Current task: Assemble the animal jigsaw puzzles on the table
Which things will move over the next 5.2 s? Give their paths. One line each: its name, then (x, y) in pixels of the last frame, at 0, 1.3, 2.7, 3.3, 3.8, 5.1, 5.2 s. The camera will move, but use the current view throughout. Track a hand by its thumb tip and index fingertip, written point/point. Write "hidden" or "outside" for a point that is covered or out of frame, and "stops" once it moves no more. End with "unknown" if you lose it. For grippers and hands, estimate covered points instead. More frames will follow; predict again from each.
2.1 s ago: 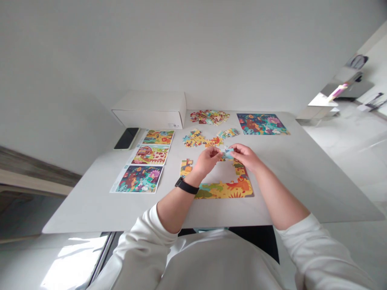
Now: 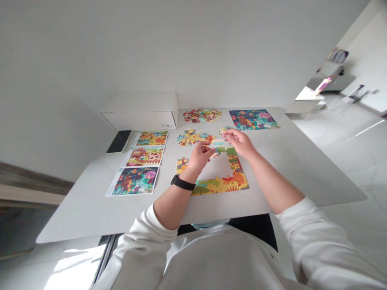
green and pale blue edge puzzle piece: (215, 154) hidden (206, 151) stops
cream, blue and green edge puzzle piece: (220, 145) (225, 148) (223, 152) (223, 151) stops
left hand: (218, 149)/(210, 145) (219, 163)/(222, 156) (221, 167)/(222, 157) (220, 165)/(221, 156) (216, 163)/(215, 157) (217, 165)/(217, 154) (217, 165)/(217, 154)
right hand: (224, 136)/(222, 136) (230, 152)/(225, 145) (226, 154)/(222, 150) (225, 154)/(221, 151) (226, 152)/(222, 149) (223, 137)/(221, 130) (223, 138)/(222, 131)

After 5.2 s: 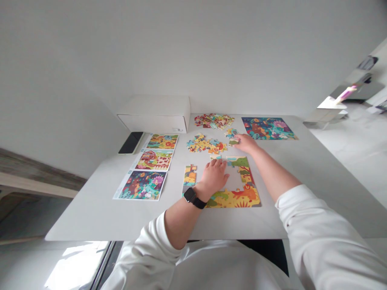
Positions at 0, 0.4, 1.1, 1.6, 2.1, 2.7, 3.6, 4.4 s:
green treetop corner puzzle piece: (233, 142) (238, 142) (229, 162) (228, 158) (221, 154) (192, 158) stops
left hand: (227, 174)/(227, 163) (226, 172)/(225, 163) (231, 161)/(226, 161) (227, 155)/(221, 161) (221, 150)/(215, 153) (193, 154)/(188, 151) (190, 158)/(189, 156) (192, 162)/(192, 158)
right hand: (233, 146)/(233, 138) (239, 142)/(242, 143) (231, 157)/(229, 156) (232, 158)/(231, 158) (232, 157)/(229, 156) (231, 157)/(231, 156) stops

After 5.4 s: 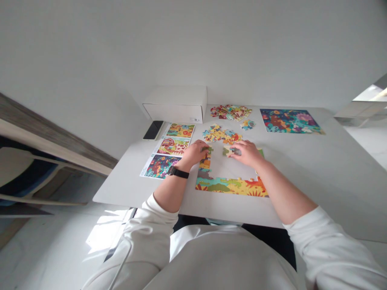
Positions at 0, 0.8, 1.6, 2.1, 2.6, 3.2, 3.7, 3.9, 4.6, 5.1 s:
green and pale blue edge puzzle piece: (229, 151) (214, 148) stops
left hand: (207, 151)/(210, 149) (206, 148)/(209, 146) (210, 152)/(213, 148) (211, 152)/(213, 148) (210, 153)/(213, 148) (210, 152)/(213, 149) (210, 150)/(211, 151) (209, 148)/(209, 148) (202, 136)/(202, 146) (199, 135)/(201, 143)
right hand: (230, 155)/(229, 149) (222, 152)/(219, 147) (219, 153)/(216, 150) (218, 153)/(217, 152) (219, 154)/(215, 153) (219, 154)/(214, 153) (225, 145)/(221, 141) (248, 126)/(244, 121) (234, 136)/(231, 130) (228, 142)/(232, 133)

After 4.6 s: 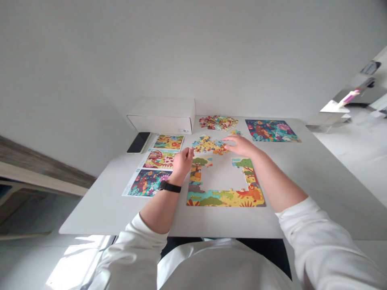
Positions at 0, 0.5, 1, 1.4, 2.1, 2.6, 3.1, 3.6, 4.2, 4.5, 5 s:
cream, turquoise and red puzzle piece: hidden hidden hidden hidden (207, 140) (204, 135) (226, 135) (227, 153) (218, 158) (218, 158) (221, 154)
left hand: (192, 148)/(192, 158) (189, 147)/(191, 155) (188, 147)/(191, 154) (189, 147)/(192, 155) (190, 148)/(193, 155) (190, 147)/(193, 155) (191, 147)/(193, 154) (208, 150)/(205, 153) (213, 155)/(209, 161) (214, 154)/(209, 161) (201, 153)/(203, 156)
right hand: (224, 147)/(221, 141) (218, 152)/(221, 143) (214, 150)/(212, 143) (213, 148)/(213, 143) (209, 142)/(210, 140) (207, 140)/(208, 136) (225, 137)/(229, 137) (228, 154)/(230, 153) (223, 160)/(223, 149) (223, 162)/(219, 155) (226, 158)/(221, 153)

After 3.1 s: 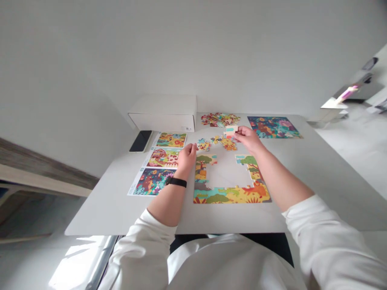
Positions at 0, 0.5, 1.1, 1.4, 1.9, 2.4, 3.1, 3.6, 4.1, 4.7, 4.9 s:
cream, turquoise and red puzzle piece: (230, 131) (231, 149) (222, 155) (222, 155) (225, 151) (217, 159) stops
left hand: (195, 144)/(197, 151) (214, 147)/(210, 151) (217, 152)/(214, 158) (218, 151)/(214, 158) (206, 150)/(207, 153) (210, 161)/(213, 158) (211, 162)/(215, 159) (210, 162)/(215, 159) (211, 163)/(214, 159) (212, 163)/(214, 157) (208, 155)/(207, 147)
right hand: (230, 134)/(233, 134) (233, 151)/(234, 150) (228, 157)/(228, 146) (228, 159)/(224, 152) (230, 155)/(225, 150) (225, 162)/(221, 160) (224, 162)/(220, 160) (225, 162)/(220, 160) (232, 156)/(227, 152) (238, 160)/(235, 156) (238, 158)/(236, 155)

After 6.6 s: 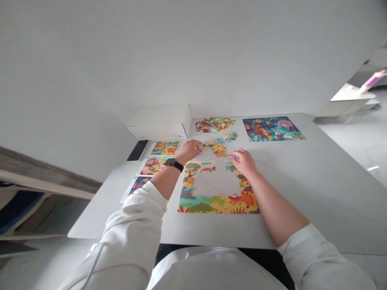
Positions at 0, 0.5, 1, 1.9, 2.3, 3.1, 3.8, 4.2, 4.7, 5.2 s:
blue puzzle piece with cream edge: hidden hidden (226, 135) (220, 165) (218, 171) (218, 165) stops
left hand: (201, 149)/(202, 145) (209, 143)/(209, 137) (228, 143)/(226, 134) (215, 171)/(218, 157) (212, 176)/(216, 164) (214, 172)/(213, 159) (211, 171)/(213, 163) (212, 173)/(215, 165) stops
right hand: (232, 156)/(228, 157) (236, 153)/(232, 154) (238, 152)/(233, 152) (225, 168)/(223, 155) (224, 175)/(220, 168) (224, 171)/(219, 165) (227, 168)/(223, 165) (225, 169)/(222, 165) (230, 167)/(224, 164) (233, 167)/(227, 166)

